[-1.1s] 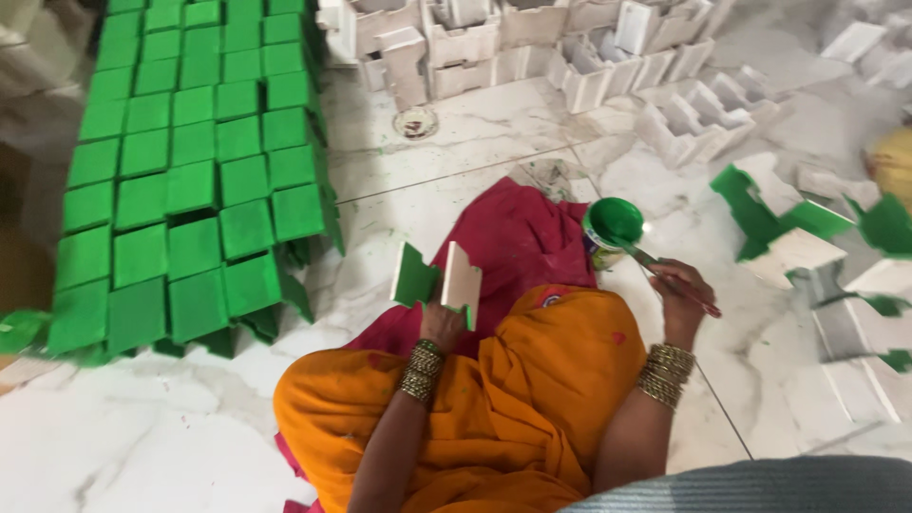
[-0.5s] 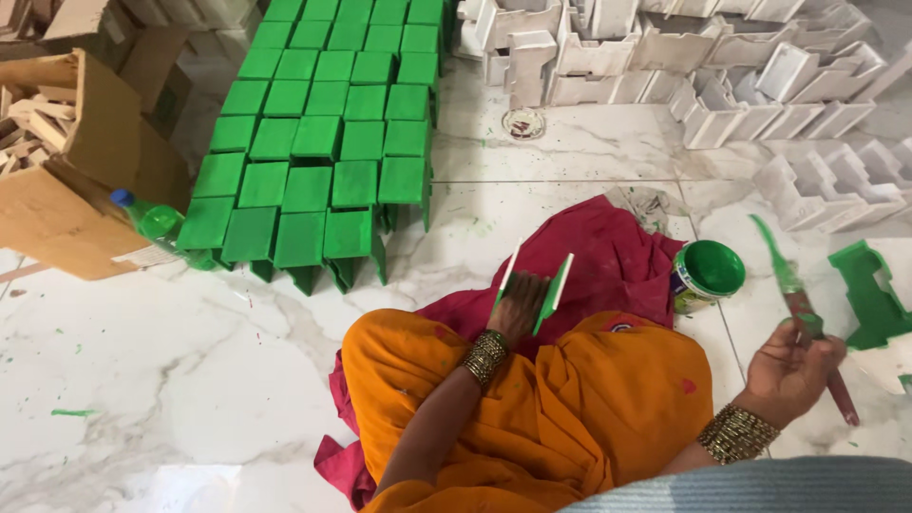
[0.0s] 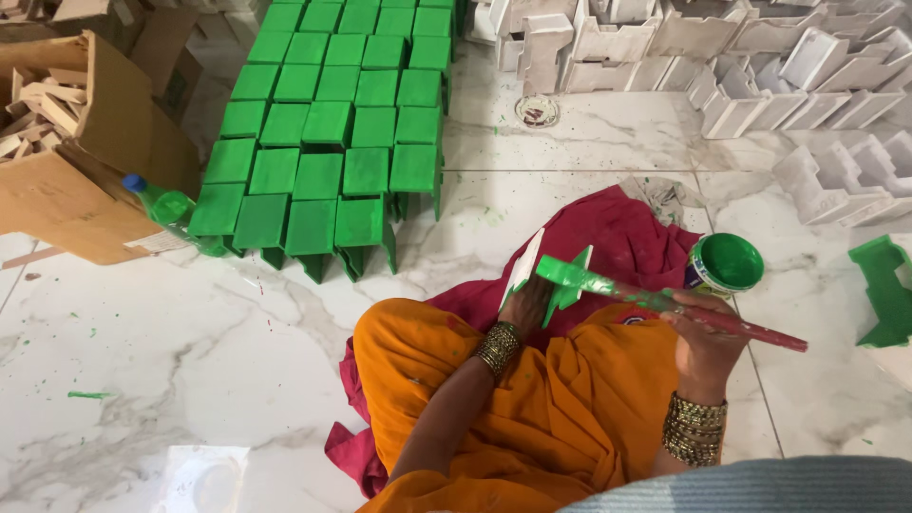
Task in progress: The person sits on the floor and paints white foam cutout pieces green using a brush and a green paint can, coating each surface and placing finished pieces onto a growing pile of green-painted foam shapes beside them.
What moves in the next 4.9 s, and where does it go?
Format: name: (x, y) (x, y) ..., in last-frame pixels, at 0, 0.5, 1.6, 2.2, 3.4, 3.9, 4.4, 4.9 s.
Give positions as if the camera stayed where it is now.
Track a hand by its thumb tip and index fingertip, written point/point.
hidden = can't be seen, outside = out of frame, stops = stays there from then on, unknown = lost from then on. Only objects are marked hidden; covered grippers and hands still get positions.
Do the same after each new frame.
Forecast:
red-handled paintbrush: (670, 305) (655, 307) (661, 288) (679, 285) (678, 274) (695, 326) (699, 339) (703, 342)
right hand: (667, 314)/(686, 293) (653, 315)/(669, 295) (653, 294)/(670, 280) (671, 290)/(689, 276) (661, 276)/(685, 263) (692, 332)/(710, 316) (690, 347)/(711, 330) (693, 347)/(713, 332)

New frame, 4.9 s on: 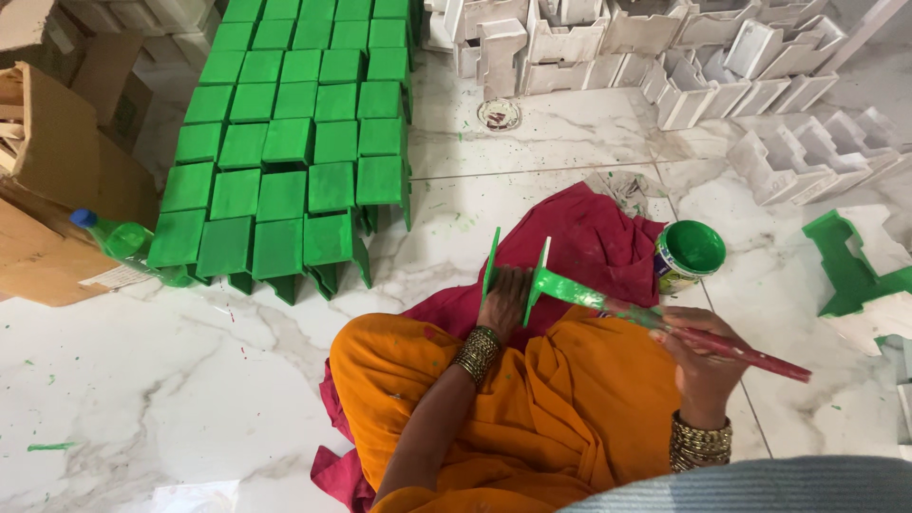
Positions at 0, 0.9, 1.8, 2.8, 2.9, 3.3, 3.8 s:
red-handled paintbrush: (670, 328) (674, 302) (665, 305) (678, 299) (689, 301) (689, 303) (681, 323)
right hand: (662, 333)/(678, 317) (693, 302)/(699, 301) (658, 306)/(669, 291) (668, 293)/(681, 284) (674, 292)/(690, 283) (672, 293)/(687, 283) (664, 317)/(675, 306)

